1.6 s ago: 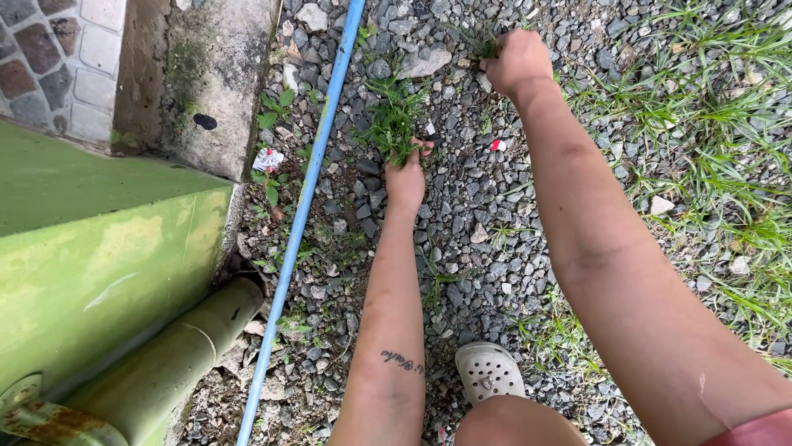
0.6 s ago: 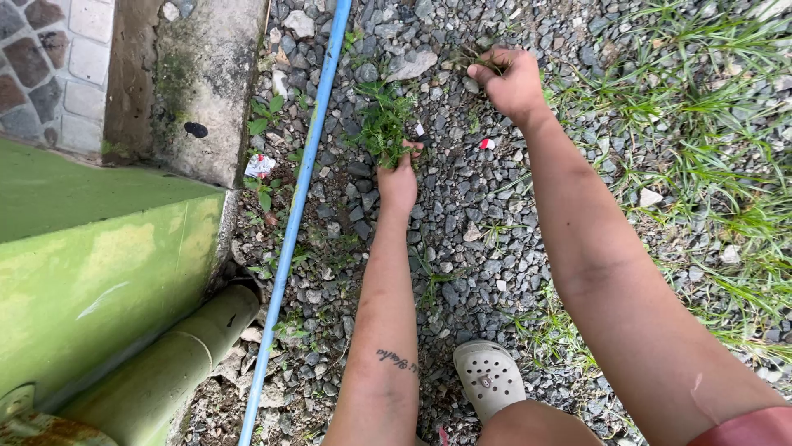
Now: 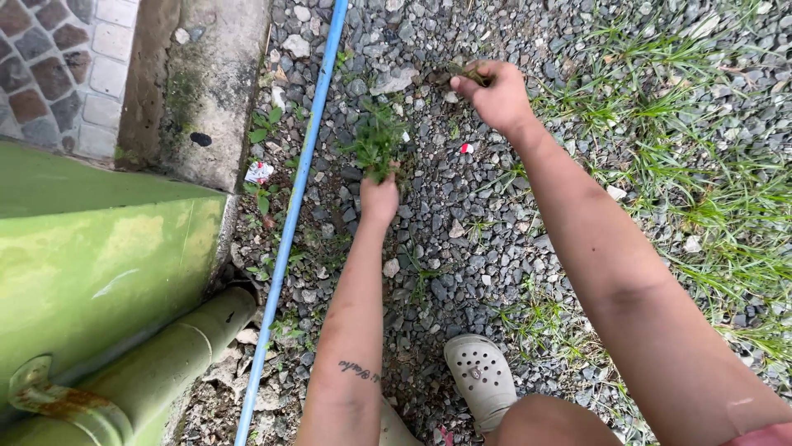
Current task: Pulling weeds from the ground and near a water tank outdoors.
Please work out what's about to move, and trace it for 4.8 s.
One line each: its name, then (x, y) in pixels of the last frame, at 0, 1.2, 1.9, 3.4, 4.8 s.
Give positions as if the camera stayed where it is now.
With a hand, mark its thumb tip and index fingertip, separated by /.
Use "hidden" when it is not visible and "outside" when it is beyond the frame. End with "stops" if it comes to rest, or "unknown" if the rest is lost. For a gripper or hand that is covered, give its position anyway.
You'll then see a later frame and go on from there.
bunch of leafy green weeds: (376, 141) (329, 153) (304, 92) hidden hidden
small grass weed with roots: (467, 74) (379, 137) hidden hidden hidden
left hand: (391, 166)/(390, 162) (363, 191)/(366, 180) (357, 143)/(359, 131) unknown
right hand: (454, 83)/(461, 88) (366, 178)/(365, 171) (351, 115)/(358, 116) unknown

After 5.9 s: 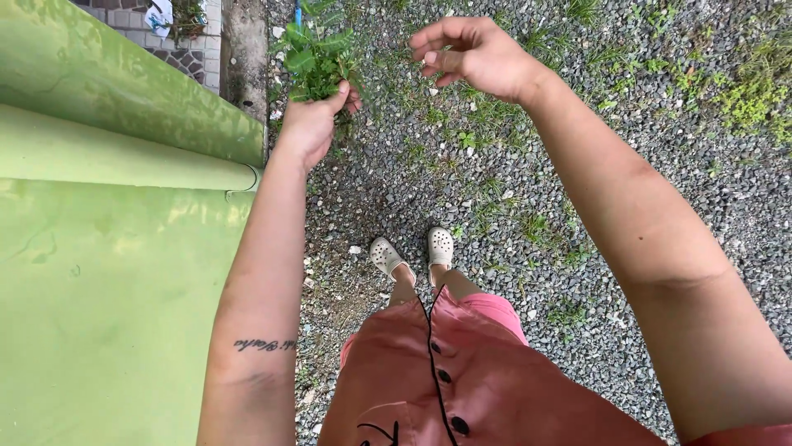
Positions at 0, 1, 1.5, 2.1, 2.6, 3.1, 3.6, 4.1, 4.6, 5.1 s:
bunch of leafy green weeds: (318, 64) (301, 46) (359, 90) (409, 182) (359, 226) (265, 218) (243, 189) (251, 118) (262, 95) (282, 108)
left hand: (345, 86)/(351, 85) (337, 69)/(340, 59) (390, 114)/(393, 96) (436, 194)/(437, 176) (387, 228)/(384, 210) (301, 225)/(298, 209) (279, 194)/(285, 190) (282, 115)/(288, 118) (294, 90)/(275, 114) (304, 102)/(299, 118)
right hand: (428, 57)/(412, 42) (351, 73)/(334, 54) (447, 123)/(432, 106) (549, 207)/(535, 193) (513, 221)/(498, 210) (406, 211)/(395, 203) (376, 185)/(367, 175) (392, 103)/(382, 98) (374, 86)/(365, 84) (349, 110)/(343, 106)

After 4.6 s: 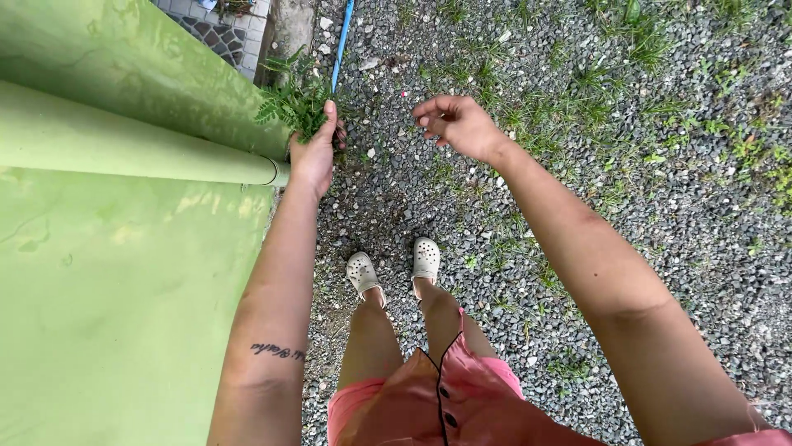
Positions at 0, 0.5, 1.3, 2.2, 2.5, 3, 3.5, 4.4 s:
bunch of leafy green weeds: (298, 104) (316, 113) (351, 128) (352, 146) (347, 142) stops
left hand: (334, 107)/(308, 125) (341, 112)/(331, 125) (366, 132)/(357, 139) (366, 146)/(369, 154) (361, 144)/(359, 151) (357, 148)/(353, 152) stops
right hand: (423, 120)/(414, 115) (386, 129)/(381, 123) (385, 146)/(385, 141) (386, 163)/(390, 154) (382, 158)/(391, 156) (386, 156)/(388, 156) stops

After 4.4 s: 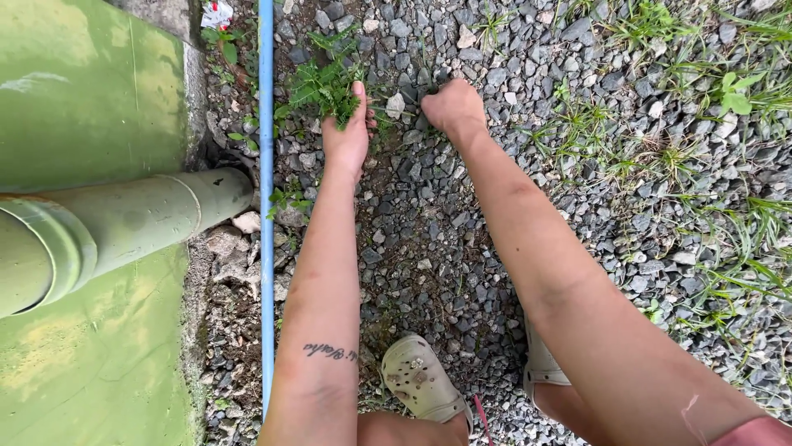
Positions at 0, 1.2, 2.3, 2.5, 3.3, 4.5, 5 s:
bunch of leafy green weeds: (327, 88) (308, 87) (305, 83) (297, 92) (272, 108) (247, 132) (253, 141)
thin-bladed grass weed: (429, 84) (435, 91) (419, 86) (386, 114) (388, 122) (379, 75) (306, 109)
left hand: (365, 94)/(342, 108) (348, 95)/(311, 117) (344, 89)/(310, 112) (334, 102)/(301, 118) (308, 111)/(306, 118) (280, 136)/(285, 149) (284, 155)/(287, 153)
right hand: (433, 99)/(446, 102) (432, 96)/(439, 98) (415, 89)/(421, 92) (388, 118)/(394, 106) (400, 117)/(388, 112) (355, 73)/(349, 68) (321, 112)/(308, 94)

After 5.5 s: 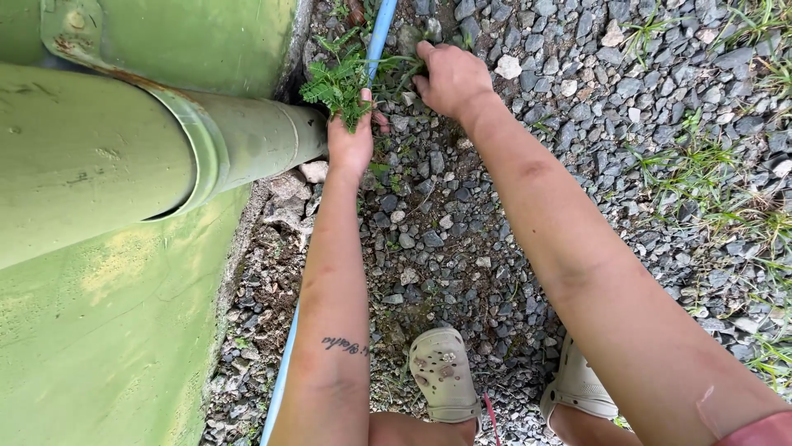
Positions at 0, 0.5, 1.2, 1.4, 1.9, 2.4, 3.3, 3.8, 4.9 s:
bunch of leafy green weeds: (339, 87) (340, 88) (338, 88) (352, 80) (460, 46) (512, 41) (476, 46) (467, 49) (524, 38)
thin-bladed grass weed: (406, 68) (402, 70) (418, 91) (455, 66) (518, 51) hidden hidden hidden hidden
left hand: (369, 102)/(374, 108) (369, 109)/(374, 111) (368, 96)/(375, 111) (380, 98)/(383, 108) (504, 54)/(473, 65) (555, 66)/(507, 69) (495, 67)/(490, 95) (491, 72)/(470, 91) (556, 72)/(524, 60)
right hand: (420, 80)/(426, 60) (418, 83)/(426, 65) (424, 111)/(434, 102) (444, 84)/(444, 74) (519, 65)/(533, 34) (569, 93)/(576, 66) (544, 132)/(545, 118) (544, 125)/(545, 119) (581, 83)/(590, 82)

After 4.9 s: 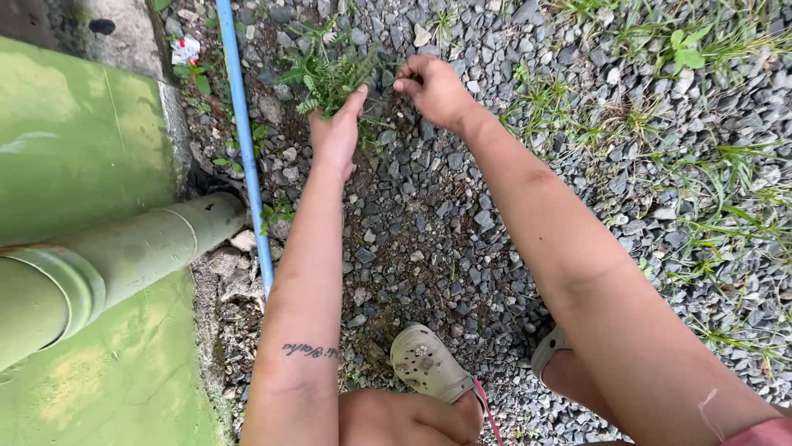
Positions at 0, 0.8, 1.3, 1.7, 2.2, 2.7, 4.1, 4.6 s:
bunch of leafy green weeds: (329, 74) (406, 8) (478, 46) (478, 80) (472, 93) (477, 96) (446, 112) (440, 116)
green grass tuft: (542, 104) (542, 104) (542, 104) (542, 104) (538, 85) (544, 82) (528, 80) (517, 83)
left hand: (363, 89)/(345, 87) (448, 38)/(428, 35) (515, 58)/(494, 67) (510, 89)/(478, 104) (503, 105)/(470, 127) (504, 113)/(499, 117) (471, 126)/(466, 128) (471, 127)/(443, 152)
right hand: (399, 85)/(405, 80) (449, 10)/outside (559, 59)/(549, 42) (563, 77)/(549, 65) (545, 84)/(539, 73) (546, 76)/(549, 69) (529, 93)/(526, 73) (529, 84)/(521, 78)

